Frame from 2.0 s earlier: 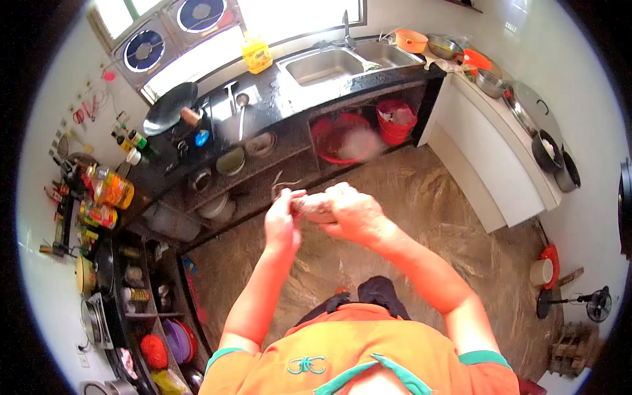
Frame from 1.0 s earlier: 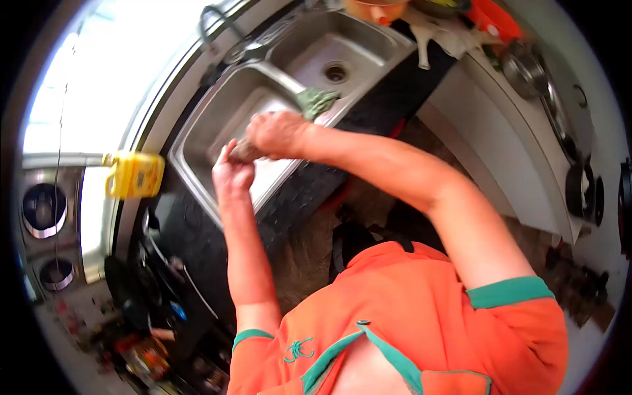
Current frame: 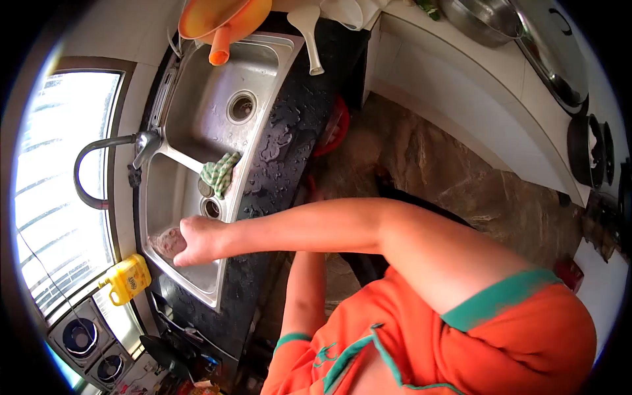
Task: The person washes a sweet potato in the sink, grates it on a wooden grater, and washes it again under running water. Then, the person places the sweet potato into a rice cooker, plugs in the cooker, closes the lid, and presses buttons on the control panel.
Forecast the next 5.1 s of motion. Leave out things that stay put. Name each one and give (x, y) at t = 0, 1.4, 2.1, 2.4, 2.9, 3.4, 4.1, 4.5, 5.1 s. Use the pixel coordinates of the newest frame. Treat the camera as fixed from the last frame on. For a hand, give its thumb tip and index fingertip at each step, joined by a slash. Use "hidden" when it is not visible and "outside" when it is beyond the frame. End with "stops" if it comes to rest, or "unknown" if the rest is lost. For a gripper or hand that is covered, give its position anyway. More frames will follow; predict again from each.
red-skinned sweet potato: (172, 242) (130, 204) (163, 190) (168, 191) (167, 195) (161, 198) (158, 198) (152, 213) (161, 204)
chrome faucet lever: (146, 146) (134, 158) (138, 154) stops
left hand: (310, 206)/(318, 203) (136, 217)/(138, 205) (148, 182)/(152, 182) (151, 187)/(157, 184) (147, 190)/(154, 182) (152, 191)/(155, 192) (129, 198)/(136, 199) (137, 201)/(141, 205) (142, 196)/(150, 188)
right hand: (182, 263)/(195, 246) (137, 212)/(134, 191) (156, 178)/(168, 195) (161, 182)/(177, 191) (165, 190)/(169, 204) (160, 189)/(173, 189) (153, 181)/(157, 193) (144, 215)/(157, 221) (150, 186)/(156, 203)

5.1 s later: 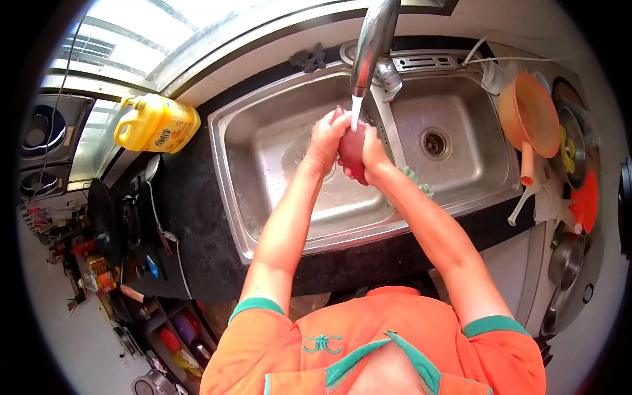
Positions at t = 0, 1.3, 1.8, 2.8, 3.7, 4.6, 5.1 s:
red-skinned sweet potato: (353, 150) (340, 132) (340, 139) (351, 133) (362, 130) (329, 177) outside
left hand: (349, 117)/(354, 117) (314, 99)/(338, 105) (315, 105)/(343, 105) (359, 123)/(333, 102) (380, 133)/(366, 110) (347, 179)/(344, 151) outside
right hand: (365, 121)/(343, 138) (353, 125)/(337, 138) (347, 126)/(341, 138) (360, 114)/(339, 137) (388, 111)/(385, 114) (412, 273)/(424, 249) outside

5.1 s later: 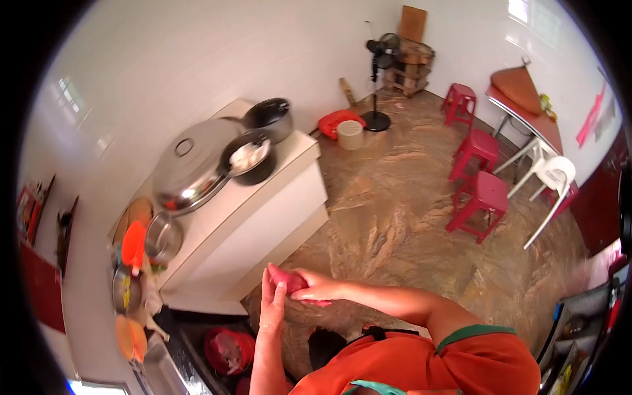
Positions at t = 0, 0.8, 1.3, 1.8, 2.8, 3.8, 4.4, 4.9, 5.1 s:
red-skinned sweet potato: (290, 282) (456, 148) (448, 99) (421, 84) hidden (451, 66) (430, 35) (409, 30) (407, 32)
long wooden grater: (348, 92) (348, 92) (348, 92) (348, 92) hidden (410, 77) (408, 39) stops
left hand: (274, 288)/(262, 276) (372, 134)/(368, 139) (363, 126)/(360, 128) (347, 88)/(346, 89) (346, 83)/(346, 84) (410, 68)/(409, 71) (413, 39)/(412, 41) stops
right hand: (294, 300)/(286, 282) (453, 147)/(456, 150) (445, 96)/(447, 100) (418, 83)/(421, 86) (414, 86)/(417, 88) (451, 63)/(449, 66) (431, 33)/(430, 35) (411, 30)/(410, 30) (409, 32)/(407, 31)

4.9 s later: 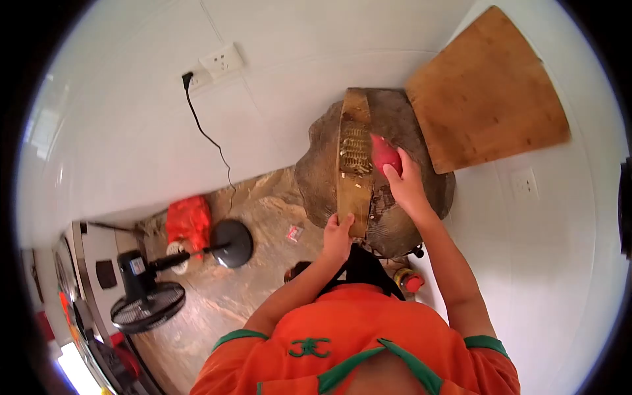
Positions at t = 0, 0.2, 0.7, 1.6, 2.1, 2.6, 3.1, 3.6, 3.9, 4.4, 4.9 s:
red-skinned sweet potato: (386, 157) (374, 154) (369, 159) (372, 121) (357, 137) (381, 147) (355, 126) (381, 140) (374, 145) (357, 117) (383, 152)
left hand: (350, 214)/(350, 210) (362, 213)/(362, 208) (366, 207)/(369, 199) (366, 207)/(365, 204) (369, 210)/(364, 207) (366, 207)/(363, 205) stops
right hand: (389, 165)/(401, 148) (374, 165)/(384, 144) (372, 170)/(377, 147) (376, 115)/(374, 122) (360, 145)/(363, 128) (389, 140)/(384, 148) (362, 137)/(363, 122) (394, 134)/(386, 146) (381, 149)/(384, 134) (359, 121)/(364, 106) (389, 151)/(391, 145)

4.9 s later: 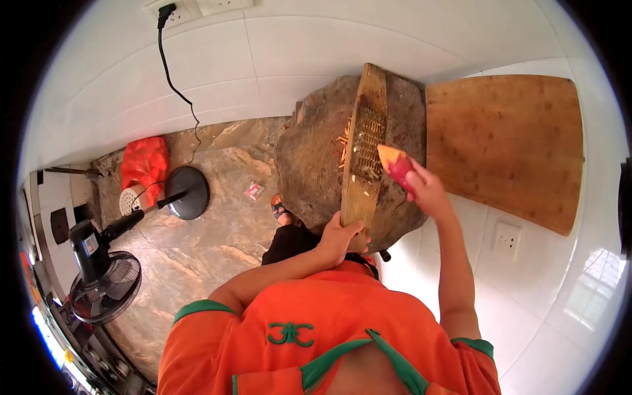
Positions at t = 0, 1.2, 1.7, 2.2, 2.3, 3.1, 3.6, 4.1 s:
red-skinned sweet potato: (398, 167) (380, 174) (405, 134) (381, 173) (382, 144) (386, 169) (407, 130) (386, 146)
right hand: (408, 173)/(408, 160) (380, 195)/(388, 167) (424, 139)/(416, 154) (378, 194)/(392, 172) (382, 159)/(396, 143) (391, 177)/(399, 163) (422, 136)/(412, 142) (388, 156)/(403, 141)

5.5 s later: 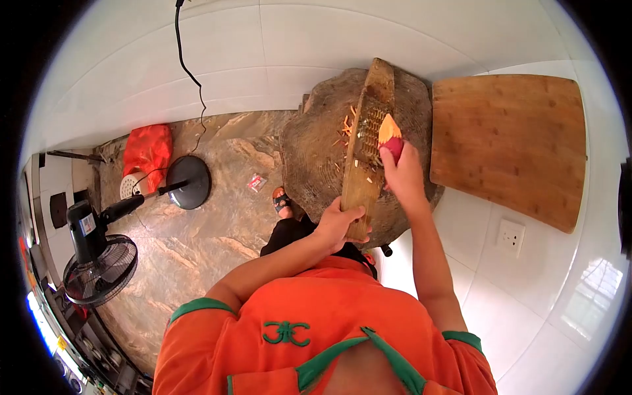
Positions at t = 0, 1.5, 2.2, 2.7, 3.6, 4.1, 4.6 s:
red-skinned sweet potato: (391, 139) (409, 137) (418, 108) (380, 150) (399, 142) (375, 122) (376, 117)
right hand: (383, 150)/(402, 142) (409, 131)/(410, 119) (428, 96)/(410, 90) (380, 152)/(388, 130) (397, 137)/(406, 121) (370, 119)/(379, 103) (370, 124)/(382, 102)

